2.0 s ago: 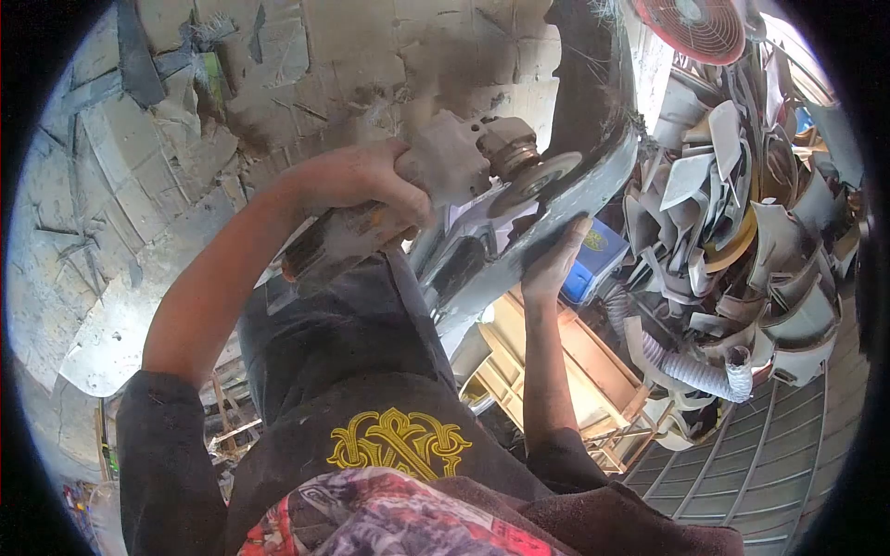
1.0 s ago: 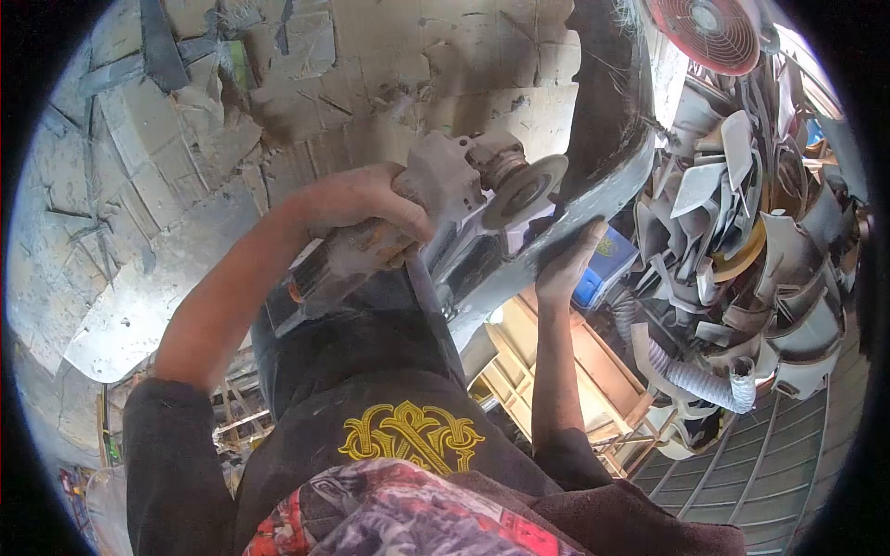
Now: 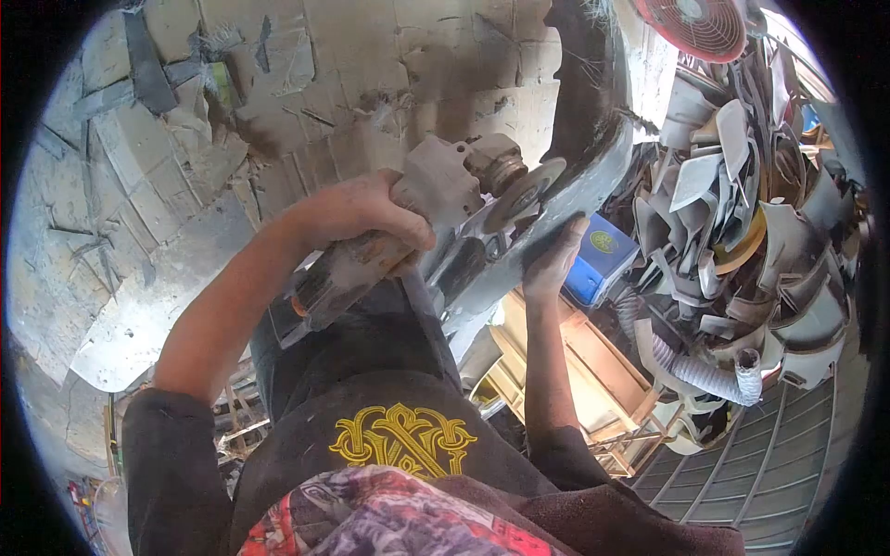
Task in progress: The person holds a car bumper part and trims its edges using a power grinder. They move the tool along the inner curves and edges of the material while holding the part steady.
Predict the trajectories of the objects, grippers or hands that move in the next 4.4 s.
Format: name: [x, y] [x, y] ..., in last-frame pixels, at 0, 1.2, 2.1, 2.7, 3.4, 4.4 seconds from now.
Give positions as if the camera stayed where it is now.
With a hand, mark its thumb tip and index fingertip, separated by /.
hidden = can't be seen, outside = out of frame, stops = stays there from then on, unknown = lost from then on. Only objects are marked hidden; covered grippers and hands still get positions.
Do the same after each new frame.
angle grinder: [417, 211] [466, 187] [439, 178] [423, 191] [440, 182] [402, 204]
left hand: [424, 247]/[429, 201] [503, 225]/[483, 165] [473, 222]/[466, 173] [452, 240]/[445, 185] [470, 226]/[463, 170] [414, 235]/[424, 203]

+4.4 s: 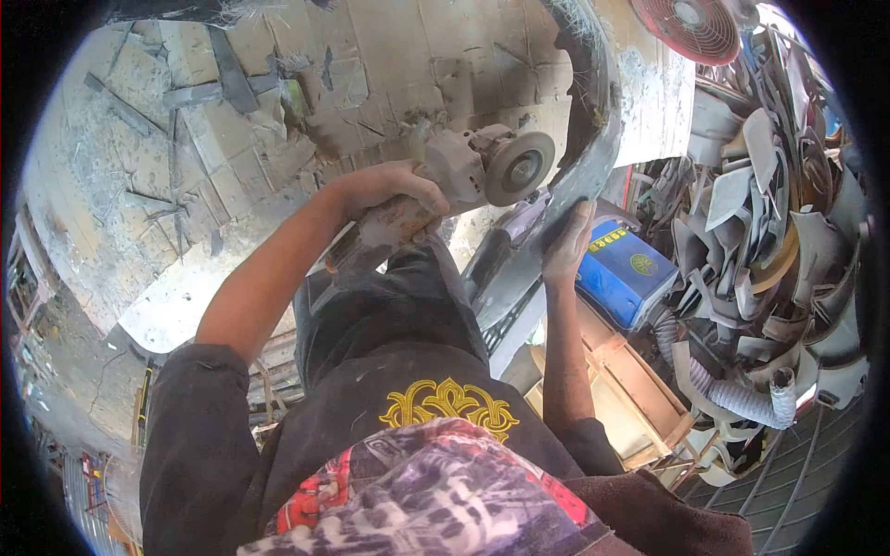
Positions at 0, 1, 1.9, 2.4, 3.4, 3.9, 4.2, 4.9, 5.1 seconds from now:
angle grinder: [434, 188] [451, 164] [430, 172] [446, 166] [450, 154] [455, 155] [454, 151] [457, 141] [459, 138]
gray fiberglass bumper part: [598, 139] [597, 138] [565, 120] [555, 129] [564, 128] stops
left hand: [441, 207]/[452, 191] [457, 183]/[467, 165] [450, 167]/[454, 181] [471, 153]/[472, 166] [472, 136]/[476, 155] [478, 137]/[481, 156] [477, 135]/[480, 152] [483, 126]/[484, 143] [484, 125]/[486, 141]
right hand: [588, 203]/[571, 182] [585, 200]/[573, 183] [538, 198]/[542, 184] [527, 196]/[537, 180] stops

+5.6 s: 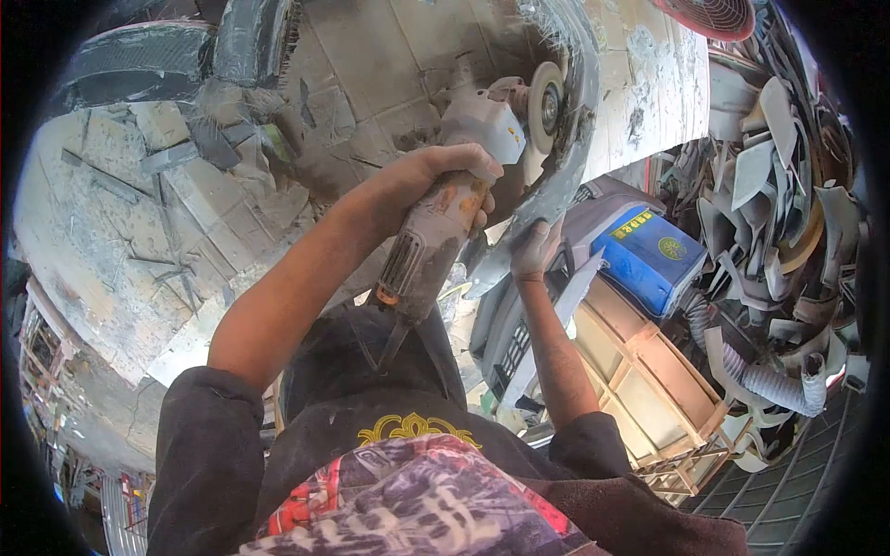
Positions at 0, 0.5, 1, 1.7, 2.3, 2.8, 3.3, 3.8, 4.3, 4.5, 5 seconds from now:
angle grinder: [462, 181] [464, 184] [463, 180] [462, 170] [451, 182] [442, 171] [457, 159] [455, 164] [448, 174] [444, 182] [435, 197]
left hand: [490, 165]/[494, 176] [495, 171]/[495, 183] [494, 165]/[496, 176] [496, 159]/[492, 177] [479, 181]/[478, 192] [471, 155]/[473, 171] [493, 145]/[491, 163] [490, 155]/[485, 171] [479, 168]/[476, 180] [475, 178]/[474, 189] [464, 196]/[460, 207]

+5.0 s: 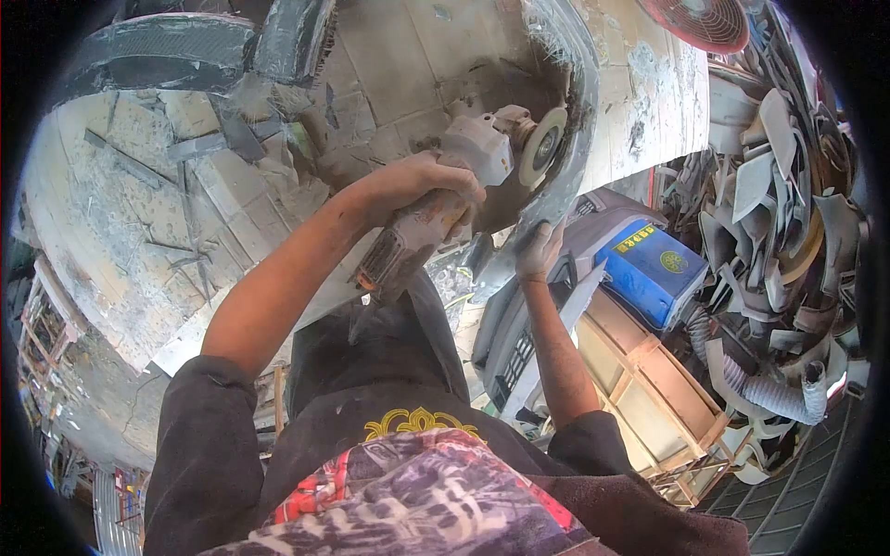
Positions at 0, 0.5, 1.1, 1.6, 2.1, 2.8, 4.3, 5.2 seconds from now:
angle grinder: [451, 193] [424, 200] [354, 258] [360, 285] [366, 283] [443, 209] [449, 166] [454, 166]
gray fiberglass bumper part: [580, 142] [582, 138] [584, 113] [583, 135] [578, 147] [578, 147] [574, 135] [576, 133]
left hand: [476, 192]/[472, 203] [443, 205]/[440, 211] [371, 267]/[379, 248] [370, 287]/[377, 269] [380, 285]/[386, 267] [468, 204]/[474, 180] [478, 166]/[464, 170] [482, 166]/[467, 174]
right hand: [542, 221]/[562, 203] [543, 223]/[559, 204] [579, 220]/[587, 188] [576, 117]/[580, 108] [713, 205]/[719, 200] [412, 323]/[405, 287] [551, 190]/[590, 166] [549, 191]/[590, 166]

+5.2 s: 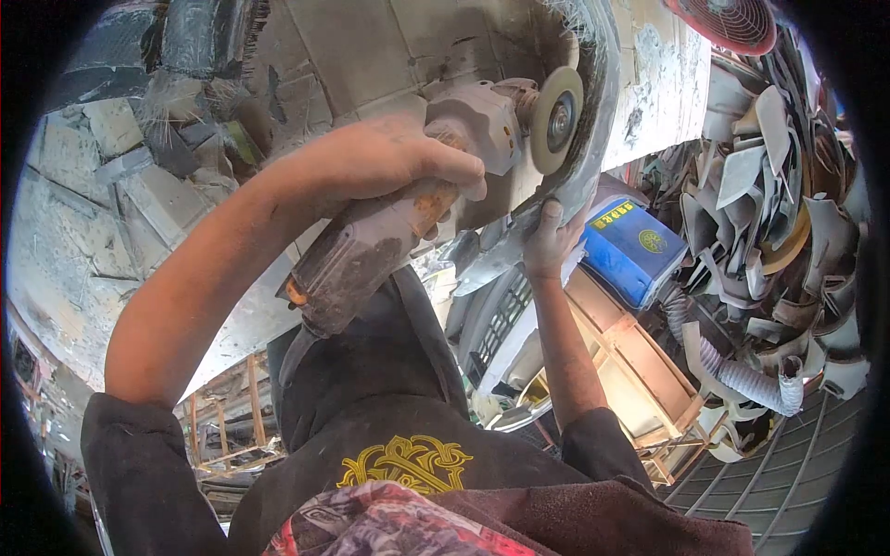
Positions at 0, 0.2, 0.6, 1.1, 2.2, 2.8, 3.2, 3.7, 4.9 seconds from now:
angle grinder: [432, 182] [434, 182] [439, 179] [442, 174] [445, 169] [419, 189] stops
left hand: [472, 188]/[449, 188] [475, 183]/[453, 184] [479, 183]/[459, 188] [486, 179]/[463, 178] [488, 177]/[470, 174] [447, 200]/[434, 185] [437, 206]/[418, 160] [445, 210]/[421, 170] [440, 209]/[424, 169]
right hand: [548, 203]/[593, 168] [548, 203]/[592, 168] [549, 203]/[593, 167] [547, 203]/[594, 167] [550, 203]/[599, 167] [558, 205]/[586, 171] [569, 207]/[576, 176] [564, 207]/[589, 170] unknown

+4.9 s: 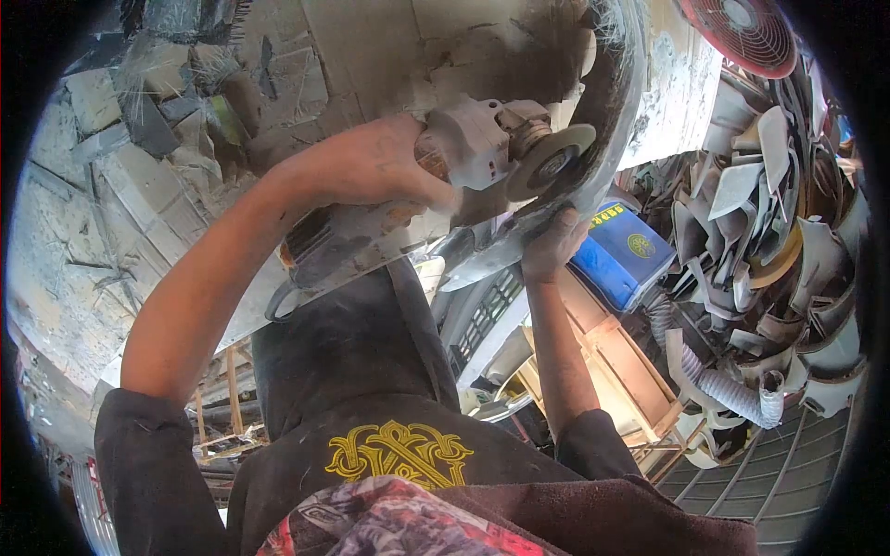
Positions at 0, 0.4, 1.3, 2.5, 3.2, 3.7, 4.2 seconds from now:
angle grinder: [421, 183] [416, 185] [411, 183] [425, 181] [439, 181] [445, 174] [448, 172]
left hand: [443, 208]/[426, 160] [438, 206]/[407, 156] [428, 210]/[400, 153] [451, 203]/[435, 168] [480, 203]/[451, 182] [485, 195]/[454, 185] [489, 190]/[456, 183]

